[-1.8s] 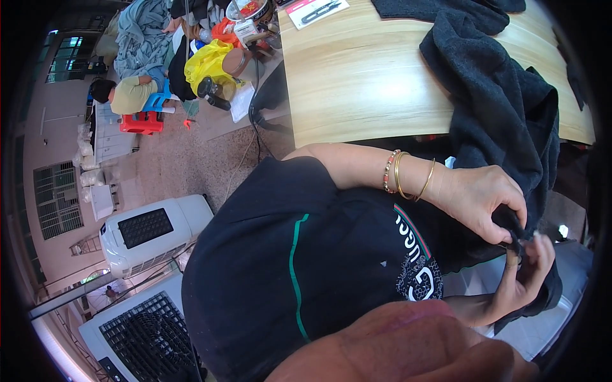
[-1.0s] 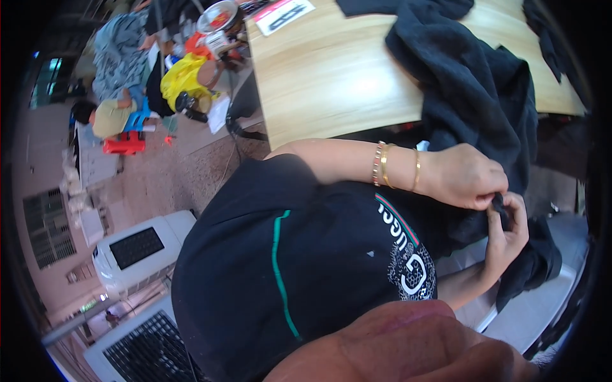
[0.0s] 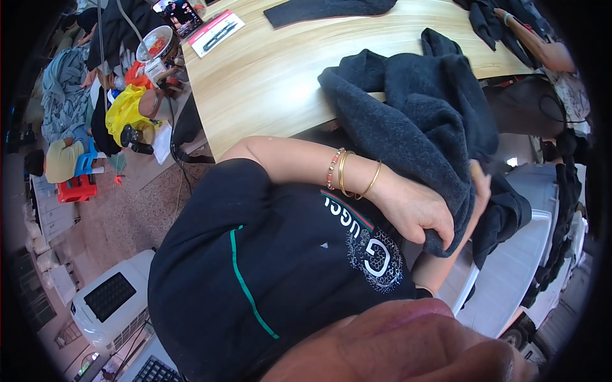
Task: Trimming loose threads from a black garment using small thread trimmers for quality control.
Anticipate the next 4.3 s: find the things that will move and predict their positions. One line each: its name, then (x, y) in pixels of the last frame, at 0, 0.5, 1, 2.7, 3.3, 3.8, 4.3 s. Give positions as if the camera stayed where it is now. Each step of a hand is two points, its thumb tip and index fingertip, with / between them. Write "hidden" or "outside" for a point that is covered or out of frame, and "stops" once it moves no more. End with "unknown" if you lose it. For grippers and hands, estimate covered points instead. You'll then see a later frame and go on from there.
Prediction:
dark grey knit cardigan: (421, 124) (545, 236) hidden hidden hidden hidden hidden
dark grey knit cardigan: (330, 9) (330, 9) (385, 20) (358, 97) (333, 98) (349, 86) (379, 120)
left hand: (422, 240)/(441, 251) (395, 32)/(390, 8) (400, 96)/(403, 95) (312, 117)/(328, 87) (279, 79)/(291, 64) (202, 24)/(219, 16) (337, 95)/(339, 75)
right hand: (480, 171)/(472, 157) (561, 287)/(567, 283) (551, 242)/(556, 248) (502, 186)/(490, 160) (397, 51)/(399, 41) (473, 127)/(475, 122) (484, 134)/(479, 124)

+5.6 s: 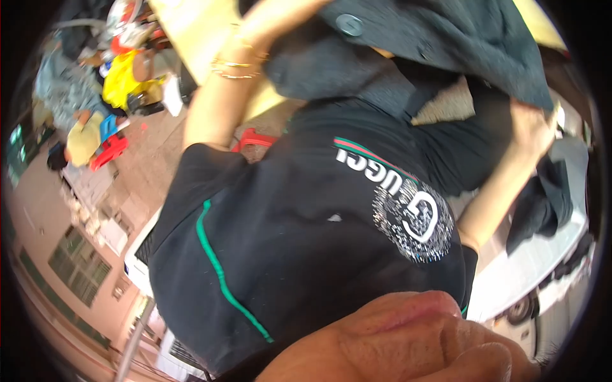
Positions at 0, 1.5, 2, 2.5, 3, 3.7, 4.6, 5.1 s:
dark grey knit cardigan: (411, 46) (376, 2) (376, 2) (394, 52) (391, 47) (391, 46) (338, 49) (339, 50)
small black thread snips: hidden (469, 97) (448, 90) (413, 70) (395, 58) (387, 52) (522, 130) (479, 122)
left hand: outside (440, 108)/(441, 94) (376, 98)/(385, 88) (358, 68)/(371, 66) (360, 58)/(377, 59) (364, 60)/(379, 63) (434, 76)/(436, 82) (433, 65)/(446, 88)
right hand: (555, 102)/(543, 80) (458, 86)/(442, 49) (429, 80)/(431, 57) (405, 73)/(406, 43) (396, 65)/(388, 35) (391, 59)/(384, 28) (503, 106)/(516, 89) (463, 119)/(478, 95)

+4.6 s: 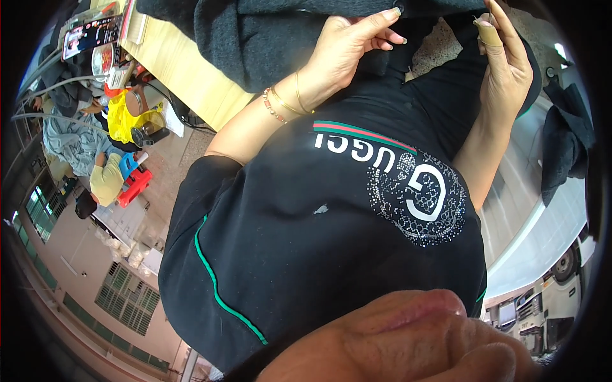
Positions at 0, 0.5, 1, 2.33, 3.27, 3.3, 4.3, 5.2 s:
dark grey knit cardigan: (277, 29) (272, 29) outside outside outside outside outside outside
small black thread snips: (491, 19) (449, 41) (496, 45) (475, 36) (476, 7) (477, 5) outside outside
left hand: (390, 17)/(398, 24) (382, 5)/(408, 24) unknown
right hand: (480, 23)/(486, 2) (441, 50)/(443, 17) (483, 41)/(495, 23) (457, 33)/(468, 9) (452, 5)/outside (453, 1)/outside outside outside

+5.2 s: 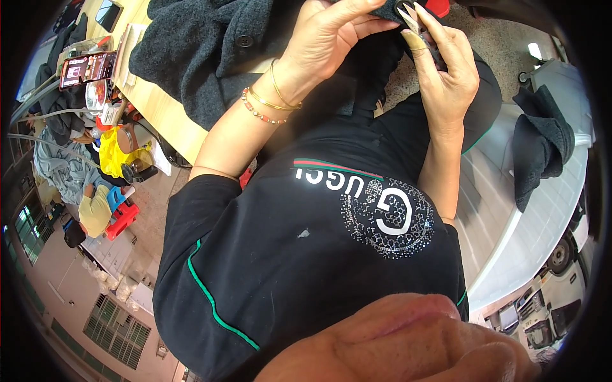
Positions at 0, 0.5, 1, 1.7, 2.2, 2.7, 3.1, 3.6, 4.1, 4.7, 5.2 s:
dark grey knit cardigan: (206, 48) (206, 52) (206, 51) (205, 52) (259, 45) (246, 28) (246, 28) (264, 45) (293, 39) (422, 15) (407, 0)
small black thread snips: (419, 29) (418, 32) (417, 35) (415, 35) (423, 39) (277, 69) (195, 59) (146, 60) (124, 63) stops
left hand: outside (384, 6)/outside (385, 7)/outside (392, 14)/outside (392, 34)/(405, 41) (294, 54)/(329, 45) (103, 57)/(102, 52) (127, 55)/(119, 42) (219, 27)/outside unknown
right hand: (407, 34)/(418, 3) (409, 36)/(419, 7) (407, 36)/(417, 5) (404, 36)/(417, 8) (410, 39)/(425, 13) (321, 81)/(310, 14) (296, 65)/(267, 57) (290, 54)/(258, 38) (408, 105)/(399, 86) (516, 117)/(510, 99) (485, 127)/(492, 116)

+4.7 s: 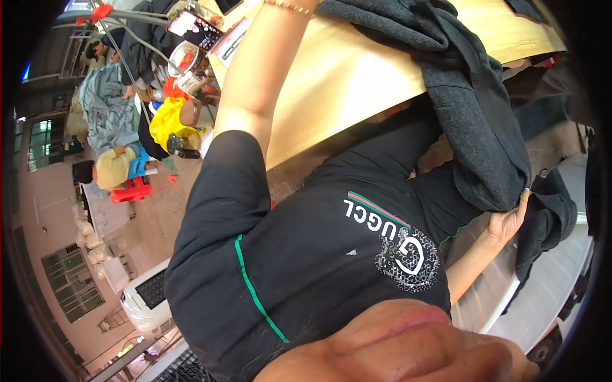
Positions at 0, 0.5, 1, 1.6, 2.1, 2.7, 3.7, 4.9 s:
dark grey knit cardigan: (464, 95) (456, 84) (457, 76) (405, 24) (403, 36) (403, 35) (405, 36) (439, 62)
left hand: outside outside outside (502, 99)/(492, 81) (484, 135)/(481, 131) (479, 143)/(480, 124) (482, 133)/(481, 125) (459, 67)/(456, 51)
right hand: (525, 194)/(522, 179) (497, 203)/(505, 196) (511, 210)/(513, 199) (529, 159)/(530, 141) (492, 154)/(491, 137) (491, 146)/(491, 131) (491, 142)/(501, 132) (583, 177)/(585, 163)

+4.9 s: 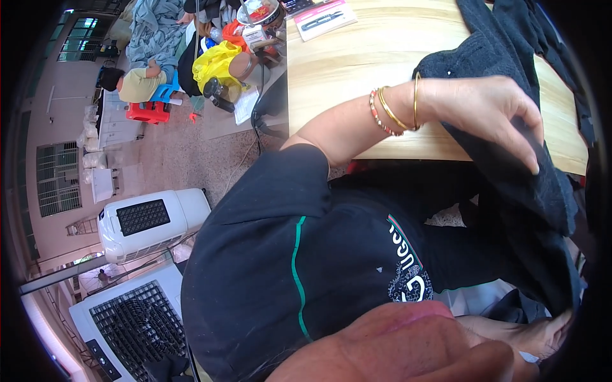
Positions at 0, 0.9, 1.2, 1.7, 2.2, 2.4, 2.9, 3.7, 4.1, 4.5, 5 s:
dark grey knit cardigan: (512, 153) (489, 114) (489, 114) (488, 114) (488, 115) (488, 117) (485, 110) (512, 180) (519, 195) (512, 187) (483, 115)
left hand: (528, 175)/(532, 155) (527, 234)/(527, 226) (522, 229)/(532, 216) (504, 237)/(518, 228) (511, 236)/(517, 226) (512, 233)/(516, 223) (527, 212)/(520, 203) (522, 126)/(521, 131) (543, 174)/(546, 168) (530, 208)/(536, 198) (502, 222)/(517, 198)

